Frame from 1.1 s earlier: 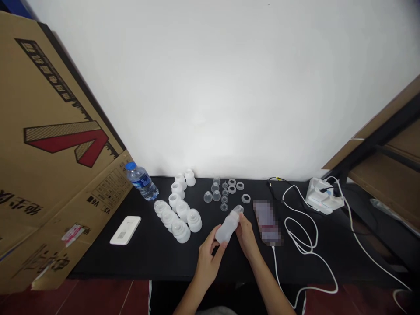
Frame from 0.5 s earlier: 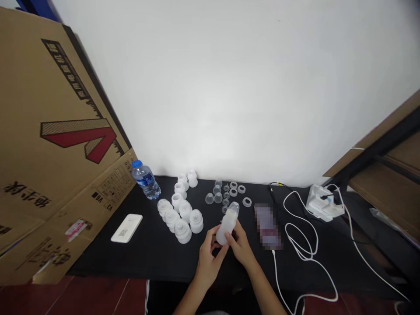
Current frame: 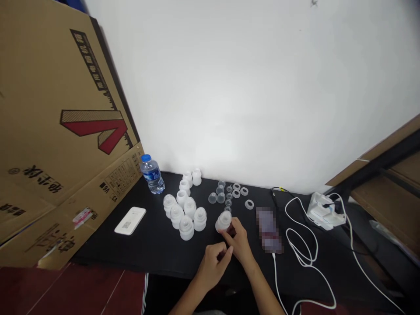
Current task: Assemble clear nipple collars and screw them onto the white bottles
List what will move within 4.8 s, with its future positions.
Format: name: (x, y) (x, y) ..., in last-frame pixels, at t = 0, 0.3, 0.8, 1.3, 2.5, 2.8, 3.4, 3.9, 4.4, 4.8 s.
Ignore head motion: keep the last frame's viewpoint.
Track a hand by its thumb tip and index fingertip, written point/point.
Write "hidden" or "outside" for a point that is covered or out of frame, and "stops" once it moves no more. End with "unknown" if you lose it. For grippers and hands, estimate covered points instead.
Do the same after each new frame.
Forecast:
white baby bottle with clear cap: (224, 221) (214, 212) (203, 215) (200, 217) stops
translucent collar ring: (249, 204) (249, 204) (249, 204) (249, 204) (249, 204) (249, 204) (229, 215) (228, 207) stops
left hand: (231, 247)/(222, 261) (233, 266)/(224, 274) (233, 268)/(230, 277) (234, 267)/(231, 276) (233, 257)/(225, 268) (230, 234)/(231, 236) (232, 219)/(233, 218) (229, 212)/(229, 205) stops
right hand: (221, 228)/(222, 224) (211, 220)/(213, 214) (205, 226)/(203, 216) (218, 214)/(214, 210) (235, 207)/(233, 213) (234, 205)/(232, 205) (230, 211)/(226, 207) (234, 210)/(231, 207) (236, 205)/(234, 201) (238, 204)/(234, 202)

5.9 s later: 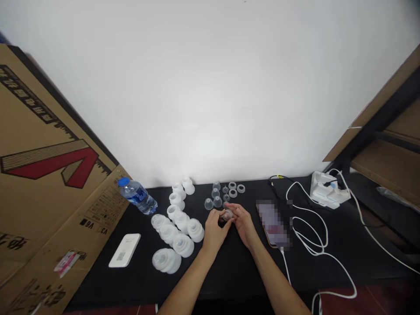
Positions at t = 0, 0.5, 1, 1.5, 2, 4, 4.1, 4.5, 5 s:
white baby bottle: (177, 201) (177, 201) (177, 201) (177, 201) (177, 201) (177, 201) (178, 198) (195, 199) (239, 214)
translucent collar ring: (226, 215) (226, 217) (228, 217) (229, 218) (229, 222) (228, 225) (228, 225) (229, 223) (223, 212)
left hand: (231, 218)/(228, 213) (229, 219)/(229, 211) (230, 221)/(229, 214) (232, 222)/(230, 216) (232, 226)/(232, 217) (237, 227)/(231, 213) unknown
right hand: (237, 208)/(229, 205) (231, 209)/(227, 211) (232, 208)/(232, 212) (232, 208)/(232, 212) (234, 205)/(232, 208) (191, 198)/(174, 198) (189, 199)/(178, 199) (202, 195)/(202, 195) (241, 212)/(241, 205)

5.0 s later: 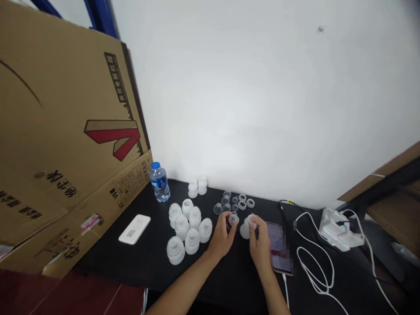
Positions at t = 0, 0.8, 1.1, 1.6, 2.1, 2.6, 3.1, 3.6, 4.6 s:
white baby bottle: (248, 227) (241, 224) (241, 225) (238, 227) stops
clear silicone nipple: (233, 218) (224, 212) (224, 213) (224, 214) (226, 214) (227, 215) (228, 215) hidden hidden
left hand: (235, 222)/(233, 215) (227, 215)/(223, 210) (228, 215)/(223, 209) (226, 214)/(224, 213) (228, 216)/(226, 212) (230, 217)/(228, 213) (231, 215)/(227, 216) (232, 216)/(231, 211) (231, 215)/(230, 212)
right hand: (252, 225)/(252, 218) (243, 230)/(247, 223) (241, 231)/(246, 221) (237, 233)/(243, 223) (239, 232)/(245, 229) (242, 231)/(246, 231) (239, 232)/(245, 228) (239, 232)/(243, 227) (237, 234)/(243, 223)

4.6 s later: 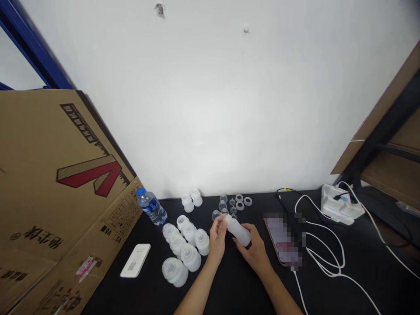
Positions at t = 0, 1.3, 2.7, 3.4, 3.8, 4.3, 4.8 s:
white baby bottle: (239, 232) (240, 234) (242, 233) (242, 229) (239, 229) (231, 230) (228, 235)
translucent collar ring: (228, 220) (229, 224) (230, 224) (234, 221) (232, 221) (224, 221) (220, 227)
clear silicone nipple: hidden hidden hidden (231, 217) (230, 217) (222, 218) (218, 225)
left hand: (226, 220)/(227, 217) (229, 222)/(233, 224) (230, 223)/(235, 223) (239, 231)/(238, 224) (240, 232)/(237, 221) (232, 227)/(231, 225) (231, 236)/(230, 233)
right hand: (237, 238)/(241, 224) (238, 238)/(241, 233) (242, 233)/(242, 232) (239, 234)/(243, 227) (238, 236)/(239, 227) (248, 223)/(245, 220) (220, 212)/(221, 210)

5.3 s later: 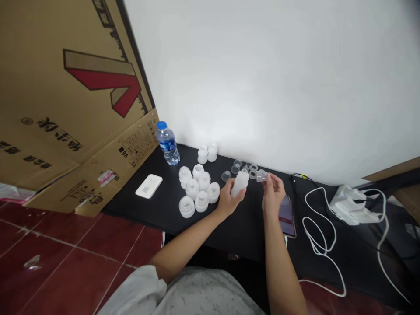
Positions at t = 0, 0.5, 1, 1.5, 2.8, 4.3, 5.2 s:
white baby bottle: (239, 185) (246, 189) (243, 187) (243, 188) (244, 191) (254, 186) (213, 165)
translucent collar ring: (243, 177) (255, 185) (253, 181) (254, 182) (255, 185) (263, 177) (215, 159)
clear silicone nipple: (245, 171) (261, 182) (257, 178) (258, 180) (258, 183) (269, 174) hidden
clear dome cap: (262, 176) (263, 181) (256, 178) (257, 180) (257, 183) (270, 174) (216, 157)
left hand: (246, 190)/(240, 185) (249, 194)/(247, 183) (249, 191)/(244, 184) (250, 193)/(246, 185) (249, 195)/(246, 186) (256, 201)/(248, 181) (252, 203)/(252, 200)
right hand: (269, 177)/(270, 175) (274, 181)/(274, 179) (247, 190)/(262, 174) (254, 185)/(262, 177) (253, 186)/(260, 181) (258, 175)/(272, 163) (211, 162)/(212, 160)

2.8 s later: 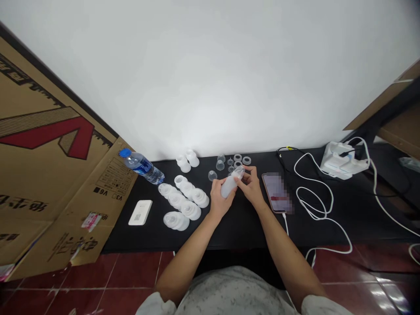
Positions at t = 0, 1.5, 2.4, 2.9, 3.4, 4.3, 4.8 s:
white baby bottle: (230, 185) (236, 177) (193, 170) (192, 175) stops
translucent collar ring: (237, 176) (239, 166) (191, 165) (190, 171) stops
clear silicone nipple: (240, 172) (243, 161) hidden hidden hidden hidden hidden
clear dome cap: (240, 172) (242, 161) (190, 163) (188, 169) stops
translucent collar ring: (238, 165) (238, 165) (238, 165) (238, 165) (238, 165) (230, 170) (220, 174)
left hand: (234, 187)/(229, 180) (242, 191)/(228, 174) (240, 193)/(240, 191) (236, 191)/(235, 196) (228, 185)/(231, 186) (225, 183)/(224, 177) (221, 179)/(215, 169)
right hand: (234, 178)/(242, 169) (231, 167)/(242, 150) (188, 169)/(189, 166) (241, 160)/(241, 163) (230, 176)/(229, 177) (232, 177)/(231, 173) (231, 181)/(224, 174)

